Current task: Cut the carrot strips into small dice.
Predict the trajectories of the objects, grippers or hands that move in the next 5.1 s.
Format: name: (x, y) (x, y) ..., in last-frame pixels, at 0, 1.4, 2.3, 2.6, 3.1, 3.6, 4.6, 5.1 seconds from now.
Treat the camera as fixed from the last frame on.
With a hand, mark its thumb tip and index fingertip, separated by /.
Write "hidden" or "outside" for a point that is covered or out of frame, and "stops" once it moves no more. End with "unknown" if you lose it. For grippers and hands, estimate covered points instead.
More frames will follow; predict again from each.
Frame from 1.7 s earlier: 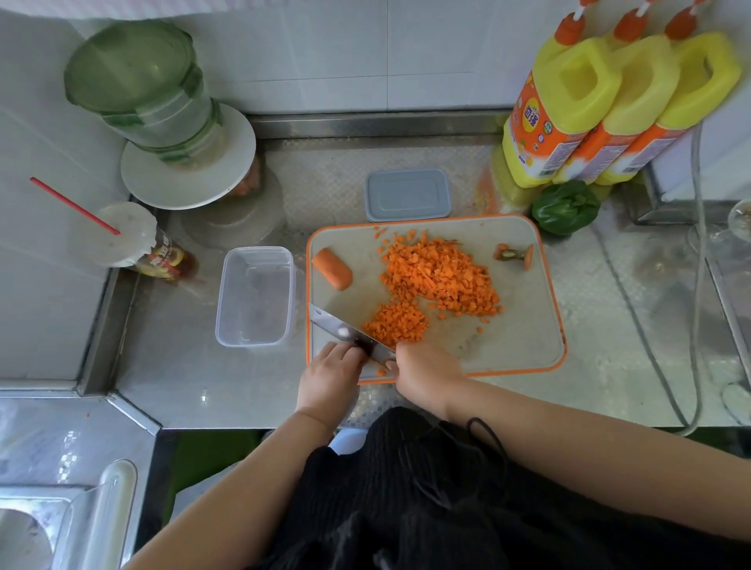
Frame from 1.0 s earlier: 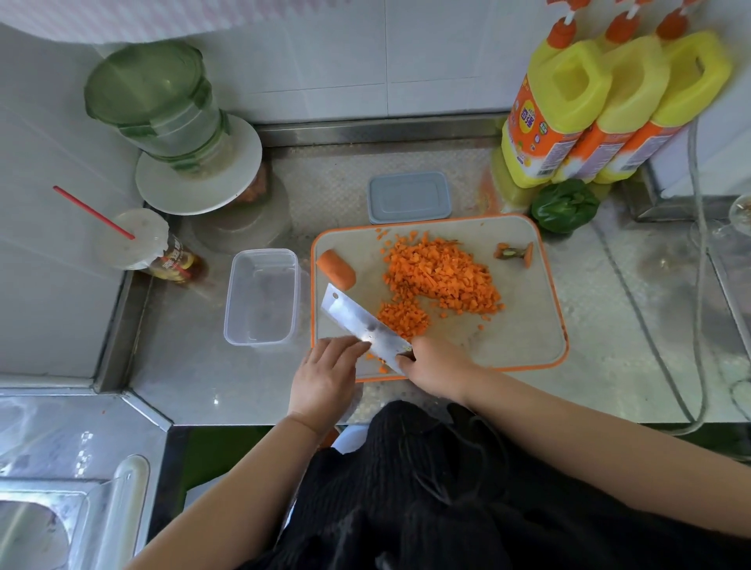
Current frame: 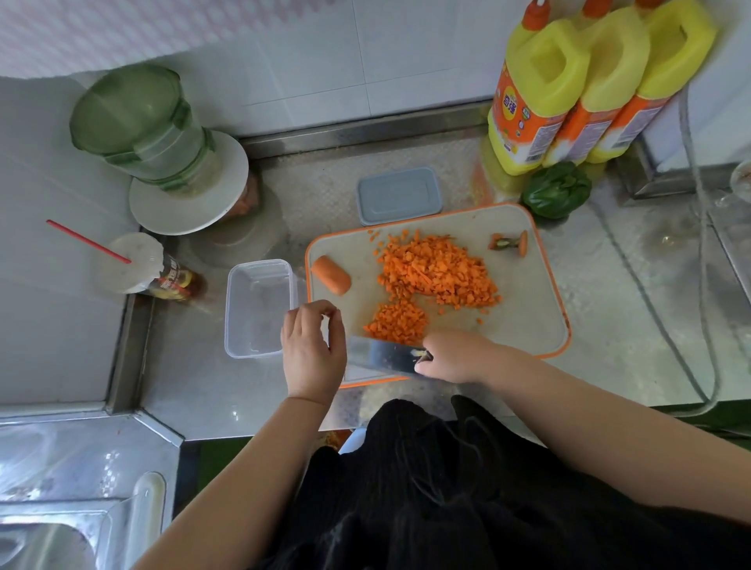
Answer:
steel cleaver with black handle: (391, 356) (450, 265) (442, 305) (461, 303) (492, 289) (499, 259) (391, 317) (388, 310)
carrot piece: (332, 275) (332, 275) (332, 275) (332, 275) (332, 275) (332, 275) (386, 342) (388, 341)
left hand: (331, 315)/(331, 309) (374, 270)/(361, 250) (423, 297)/(425, 271) (464, 309)/(467, 279) (427, 268)/(426, 243) (417, 262)/(422, 254) (380, 338)/(385, 348) (381, 338)/(383, 339)
right hand: (424, 360)/(443, 363) (471, 291)/(496, 310) (446, 317)/(467, 302) (459, 319)/(483, 299) (506, 312)/(543, 301) (522, 300)/(552, 299) (426, 347)/(427, 352) (433, 345)/(426, 355)

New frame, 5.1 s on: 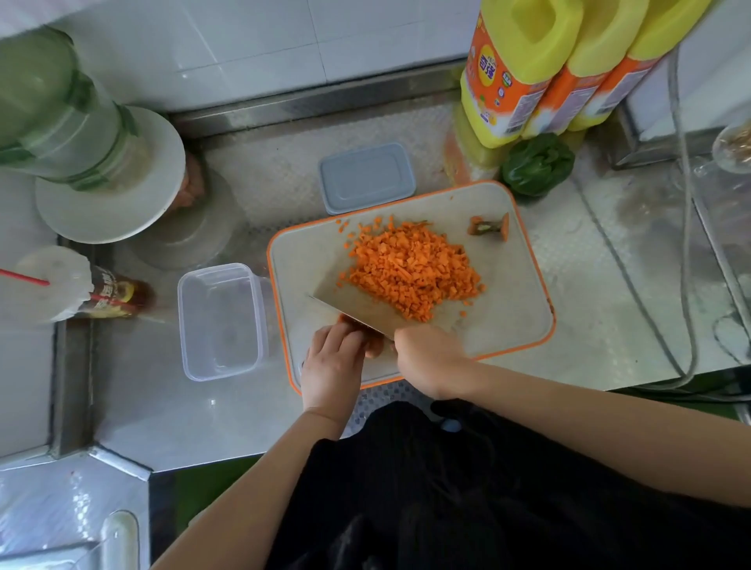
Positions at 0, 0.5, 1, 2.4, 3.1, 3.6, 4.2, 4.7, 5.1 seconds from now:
steel cleaver with black handle: (366, 313) (360, 322) (360, 306) (349, 324) (352, 324) (356, 328) (350, 316) (342, 330) (349, 327)
left hand: (361, 343)/(363, 342) (357, 342)/(362, 345) (352, 348)/(355, 342) (349, 349)/(358, 345) (345, 348)/(355, 342) stops
right hand: (417, 347)/(411, 359) (414, 350)/(415, 359) (389, 335)/(404, 345) (401, 347)/(405, 358) (402, 354)/(400, 360) (393, 353)/(409, 362) (380, 344)/(402, 357) (398, 359)/(398, 366) (384, 350)/(405, 358)

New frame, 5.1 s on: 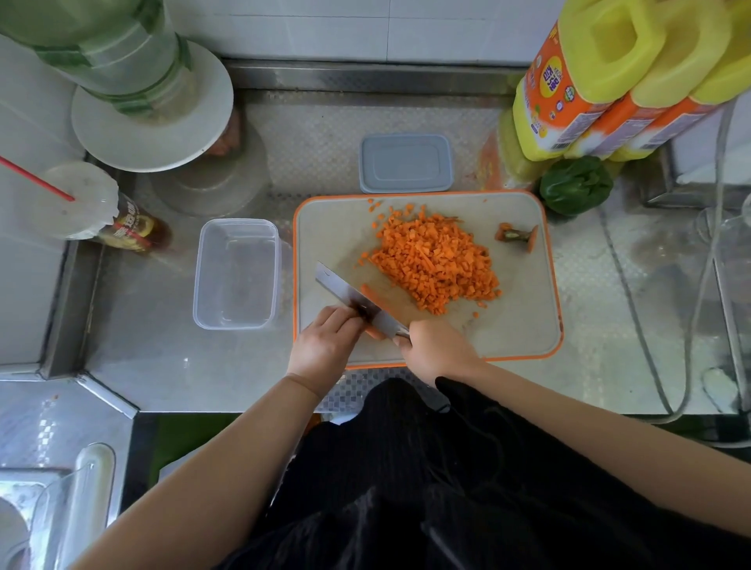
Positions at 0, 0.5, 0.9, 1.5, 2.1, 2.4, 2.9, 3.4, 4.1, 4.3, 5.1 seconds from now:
steel cleaver with black handle: (365, 306) (359, 307) (367, 305) (357, 309) (376, 290) (381, 285) (385, 330) (389, 335) (441, 278) (444, 265) (408, 287)
carrot piece: (371, 328) (372, 322) (371, 328) (375, 309) (373, 317) (380, 322) (392, 316) (400, 321) (388, 316) (384, 320) (374, 306)
left hand: (352, 325)/(361, 321) (354, 329)/(361, 321) (352, 326)/(359, 321) (352, 331)/(356, 321) (366, 326)/(367, 322) (370, 336)/(375, 324) (368, 305)/(372, 311) (390, 315)/(386, 315) (366, 246)/(366, 241) (372, 338)/(376, 287) (387, 321)/(350, 296)
right hand: (396, 334)/(415, 347) (398, 342)/(402, 350) (396, 335)/(416, 349) (400, 344)/(405, 352) (402, 324)/(422, 338) (401, 319)/(420, 335) (401, 351)/(412, 322) (410, 353)/(415, 327) (441, 317)/(461, 317) (461, 301)/(479, 305) (433, 317)/(445, 321)

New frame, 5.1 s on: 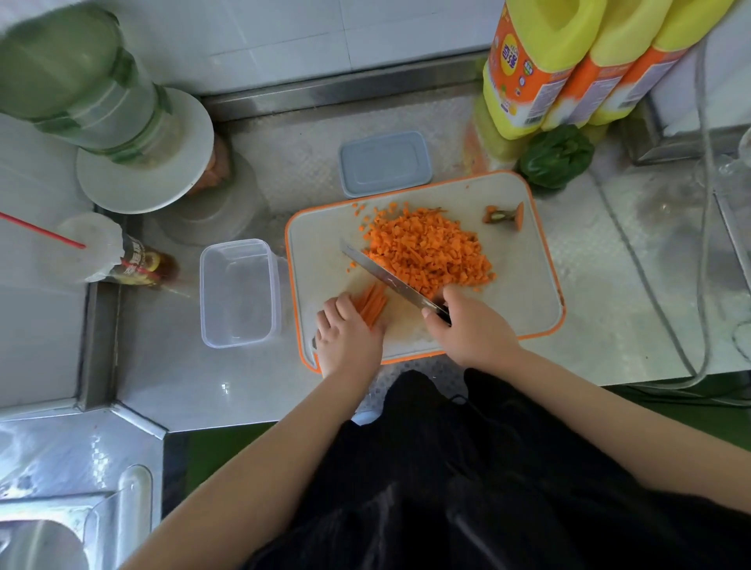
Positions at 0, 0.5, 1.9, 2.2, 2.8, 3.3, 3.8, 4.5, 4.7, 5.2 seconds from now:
steel cleaver with black handle: (395, 282) (400, 290) (383, 291) (385, 279) (371, 289) (373, 297) (372, 290) (364, 283) (363, 302) (357, 291)
carrot piece: (370, 306) (366, 309) (371, 306) (372, 308) (370, 310) (368, 309) (367, 309) (366, 314) (363, 322) (361, 330)
left hand: (385, 318)/(347, 299) (374, 338)/(353, 312) (375, 312)/(368, 313) (375, 315)/(368, 313) (374, 312)/(370, 314) (373, 319)/(370, 318) (370, 322)/(366, 320) stops
right hand: (423, 308)/(436, 310) (433, 312)/(447, 321) (418, 314)/(431, 324) (415, 303)/(433, 317) (407, 315)/(420, 323) (409, 317)/(423, 331) (403, 313)/(421, 325) (394, 309)/(412, 321) (398, 321)/(417, 332) (391, 318)/(406, 329)

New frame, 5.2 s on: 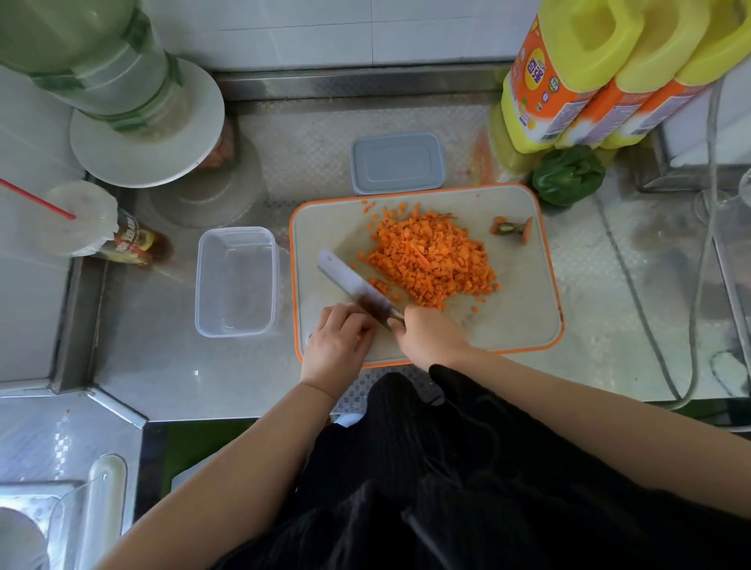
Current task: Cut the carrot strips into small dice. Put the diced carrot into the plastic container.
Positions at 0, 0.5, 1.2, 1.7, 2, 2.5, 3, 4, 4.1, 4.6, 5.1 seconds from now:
steel cleaver with black handle: (363, 290) (361, 307) (360, 308) (355, 288) (357, 311) (354, 291) (347, 311) (395, 267) (404, 261) (451, 239) (477, 306)
pile of diced carrot: (429, 255) (429, 255) (429, 255) (429, 255) (429, 255) (429, 255) (429, 255) (429, 255) (429, 255) (429, 255) (444, 249)
left hand: (371, 327)/(367, 326) (366, 330)/(360, 330) (362, 333)/(359, 332) (360, 332)/(359, 332) (358, 334)/(355, 333) (357, 335)/(360, 334) (352, 333)/(351, 330) (380, 324)/(384, 301) (391, 323)/(402, 292) (395, 318)/(406, 286) (472, 309)/(484, 275)
right hand: (395, 321)/(409, 333) (399, 331)/(410, 342) (396, 331)/(413, 343) (382, 318)/(401, 331) (394, 335)/(412, 347) (378, 323)/(399, 340) (384, 331)/(401, 345) (409, 300)/(425, 321) (416, 294)/(431, 325) (482, 262)/(479, 300) (468, 319)/(499, 289)

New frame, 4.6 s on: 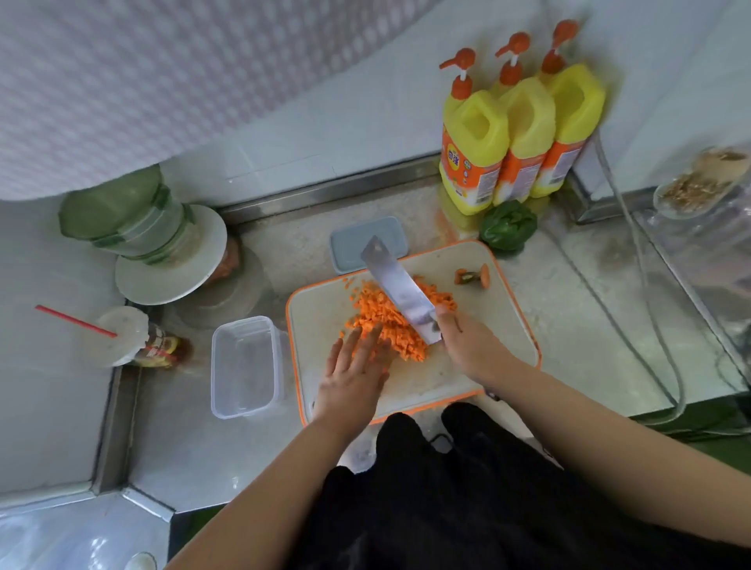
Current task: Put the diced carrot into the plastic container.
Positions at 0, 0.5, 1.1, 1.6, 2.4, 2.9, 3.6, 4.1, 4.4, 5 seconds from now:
steel cleaver with black handle: (405, 294) (443, 346) (479, 314) (479, 303) (479, 302) (508, 337) (470, 328) (451, 339) (462, 340) (390, 334)
pile of diced carrot: (390, 317) (410, 303) (404, 316) (404, 316) (404, 316) (404, 316) (414, 315) (408, 316) (403, 317) (363, 320)
clear plastic container: (246, 367) (246, 367) (246, 367) (246, 367) (293, 329) (308, 321) (308, 321) (308, 321) (310, 312) (311, 309)
left hand: (379, 371)/(384, 341) (437, 348)/(443, 318) (383, 325)/(374, 307) (381, 390)/(326, 353) (317, 355)/(312, 320) (370, 324)/(360, 302) (411, 308)/(395, 282) (401, 310)/(395, 287) (303, 314)/(297, 294) (356, 334)/(341, 307)
right hand: (434, 308)/(439, 340) (436, 358)/(460, 328) (509, 343)/(522, 331) (498, 327)/(505, 350) (498, 326)/(498, 352) (531, 355)/(529, 382) (489, 344)/(491, 367) (462, 339)/(468, 358) (473, 344)/(485, 361) (399, 331)/(415, 348)

